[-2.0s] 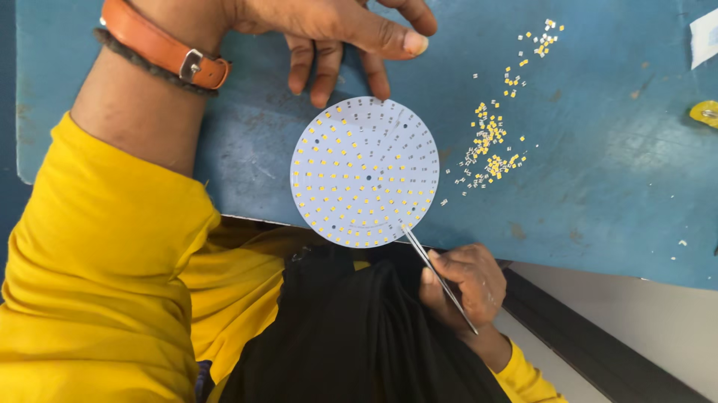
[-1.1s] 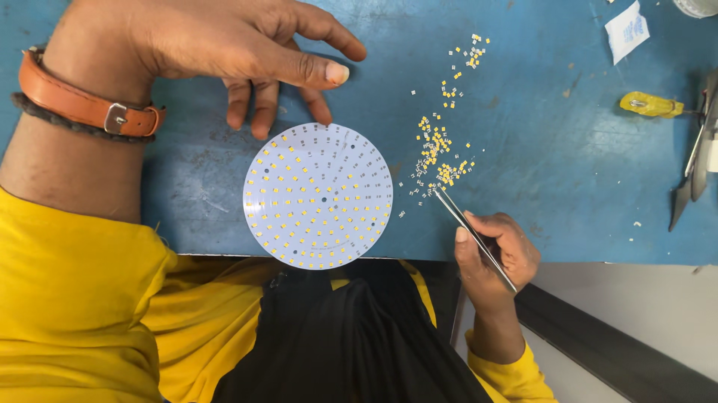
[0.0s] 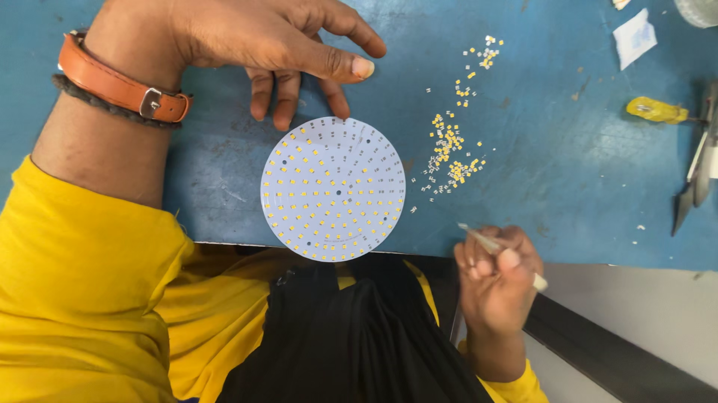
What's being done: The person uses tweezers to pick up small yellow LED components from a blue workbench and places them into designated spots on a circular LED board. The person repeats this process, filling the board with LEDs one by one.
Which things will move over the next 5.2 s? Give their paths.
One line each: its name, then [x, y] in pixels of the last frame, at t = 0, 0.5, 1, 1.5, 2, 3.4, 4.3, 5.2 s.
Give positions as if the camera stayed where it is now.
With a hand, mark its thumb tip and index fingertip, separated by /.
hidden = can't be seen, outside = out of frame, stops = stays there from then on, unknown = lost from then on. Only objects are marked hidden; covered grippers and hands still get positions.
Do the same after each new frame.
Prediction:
metal tweezers: [501, 254] [439, 277] [406, 275] [498, 237] [493, 235] [403, 284] [496, 231] [499, 230]
left hand: [363, 74]/[370, 40] [373, 44]/[373, 15] [364, 35]/[365, 17] [367, 67]/[373, 41] [377, 67]/[383, 44] [369, 31]/[367, 10] [371, 61]/[382, 37] [368, 60]/[384, 35]
right hand: [510, 257]/[497, 253] [423, 265]/[435, 259] [389, 261]/[401, 256] [485, 222]/[493, 217] [480, 224]/[490, 217] [386, 269]/[397, 263] [483, 213]/[492, 208] [483, 215]/[496, 210]

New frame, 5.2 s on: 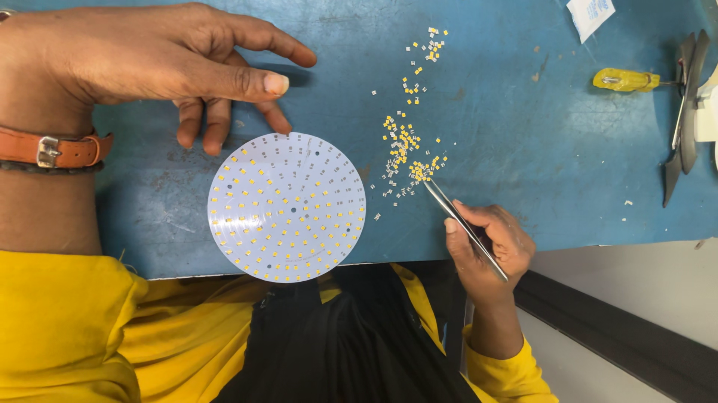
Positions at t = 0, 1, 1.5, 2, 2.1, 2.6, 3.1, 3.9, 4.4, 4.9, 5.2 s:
metal tweezers: [466, 229] [394, 275] [464, 211] [475, 180] [511, 231] outside outside outside [514, 94] outside outside
pile of small yellow LEDs: [405, 141] [405, 141] [405, 141] [405, 141] [405, 141] [405, 141] [405, 141] [405, 141] [545, 29] [528, 35] [513, 22]
left hand: [280, 91]/[306, 59] [283, 40]/[297, 10] outside outside [250, 234]/[247, 190] outside outside outside [261, 158]/[268, 136] outside outside
right hand: [447, 217]/[459, 209] [375, 263]/[385, 256] [468, 205]/[457, 217] [472, 174]/[463, 195] [504, 229]/[481, 231] outside outside outside [513, 94]/[453, 74] outside outside

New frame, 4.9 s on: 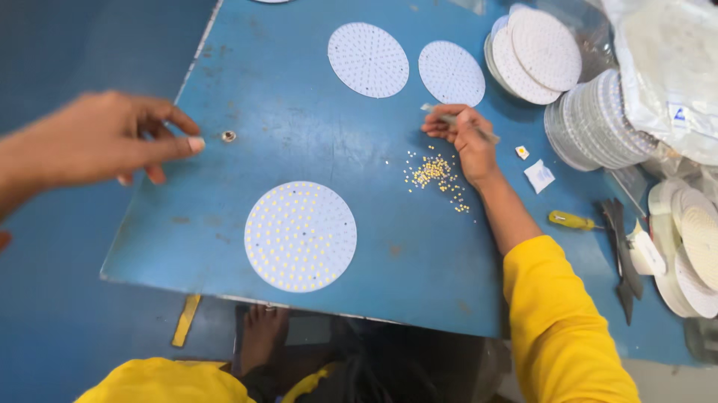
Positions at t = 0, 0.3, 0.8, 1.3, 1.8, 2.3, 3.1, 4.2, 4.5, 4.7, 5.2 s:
metal tweezers: [460, 123] [432, 144] [427, 140] [386, 158] [375, 239] [465, 135] [466, 275] [405, 283] [409, 283] stops
round white LED board, partly filled: [301, 236] [301, 236] [301, 236] [292, 228] [290, 242] [300, 230] [310, 248] [296, 257] [292, 255] [292, 247] [292, 247]
pile of small yellow LEDs: [434, 171] [424, 165] [416, 182] [395, 183] [388, 220] stops
left hand: [188, 147]/[177, 136] [224, 102]/[235, 111] [224, 112]/[248, 121] [235, 136]/[262, 139] [243, 154]/[258, 152] [247, 166]/[256, 146] unknown
right hand: [465, 107]/[438, 106] [432, 133]/[408, 145] [432, 130]/[414, 124] [388, 145]/[367, 163] [367, 248]/[358, 231] [459, 123]/[447, 120] [444, 271]/[446, 261] [390, 279]/[393, 269] [394, 278]/[397, 267] [397, 282]/[400, 269] [397, 280]/[403, 272]

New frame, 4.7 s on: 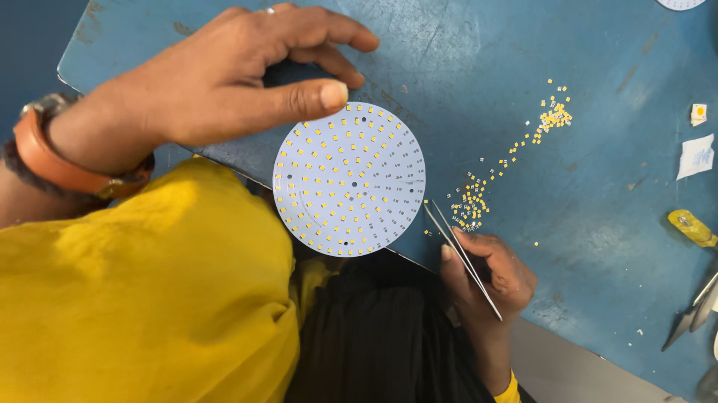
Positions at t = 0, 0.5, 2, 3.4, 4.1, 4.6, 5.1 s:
metal tweezers: [464, 260] [468, 259] [457, 284] [465, 282] [463, 284] [407, 296] [483, 294]
left hand: [342, 108]/[364, 43] [344, 141]/[361, 60] [341, 135]/[353, 75] [339, 135]/[349, 81] [341, 143]/[353, 80] [341, 144]/[346, 82] [339, 142]/[352, 85]
right hand: [450, 246]/[463, 235] [452, 244]/[464, 239] [440, 268]/[457, 266] [449, 262]/[463, 261] [447, 265]/[460, 267] [393, 275]/[408, 277] [467, 274]/[483, 276]

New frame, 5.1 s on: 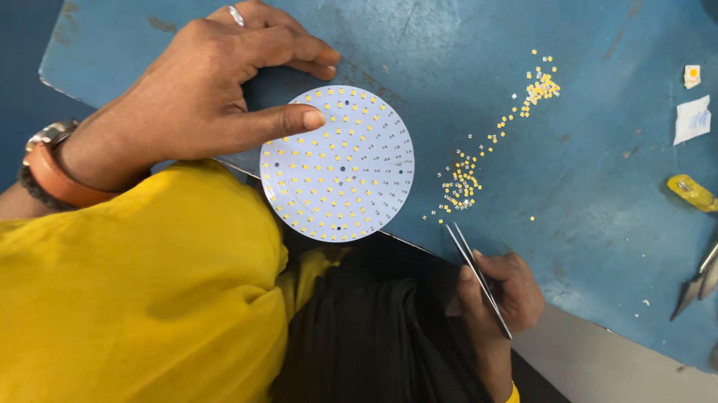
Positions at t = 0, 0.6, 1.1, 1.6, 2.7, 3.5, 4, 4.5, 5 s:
metal tweezers: [480, 280] [477, 275] [471, 274] [519, 259] [467, 257] [464, 259] [415, 298] [403, 296] [469, 270]
left hand: [316, 127]/[326, 66] [321, 123]/[331, 62] [321, 127]/[330, 65] [312, 125]/[326, 62] [299, 114]/[321, 32] [305, 122]/[324, 46] [307, 125]/[318, 49] [297, 123]/[309, 51] [304, 118]/[320, 48]
right hand: [463, 260]/[480, 261] [462, 256]/[476, 256] [458, 256]/[472, 256] [527, 273]/[521, 267] [447, 239]/[457, 233] [447, 238]/[460, 233] [402, 279]/[415, 280] [394, 279]/[408, 277] [456, 253]/[471, 250]

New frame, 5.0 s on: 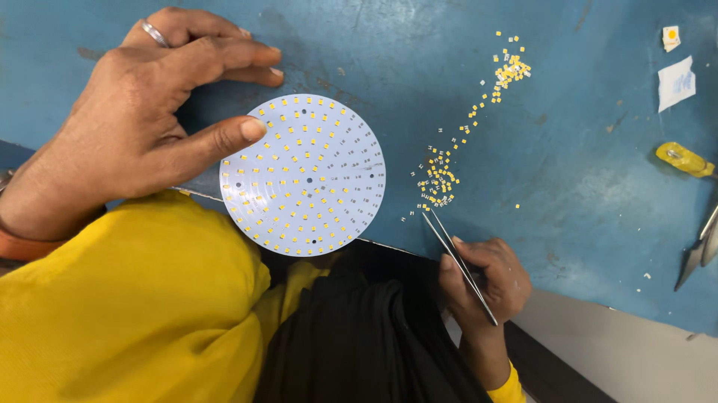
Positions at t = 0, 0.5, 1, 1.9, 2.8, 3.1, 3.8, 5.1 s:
metal tweezers: [461, 266] [462, 268] [523, 251] [420, 282] [469, 261] [475, 255] [534, 240] [495, 251]
left hand: [262, 132]/[269, 56] [261, 129]/[269, 58] [256, 139]/[265, 60] [273, 140]/[270, 63] [272, 137]/[274, 68] [271, 137]/[273, 67] [256, 146]/[262, 77] [277, 143]/[285, 72]
right hand: [447, 251]/[461, 246] [445, 251]/[459, 249] [536, 250]/[517, 255] [400, 265]/[420, 267] [450, 243]/[465, 237] [458, 238]/[469, 233] [549, 238]/[526, 244] [469, 235]/[476, 229]

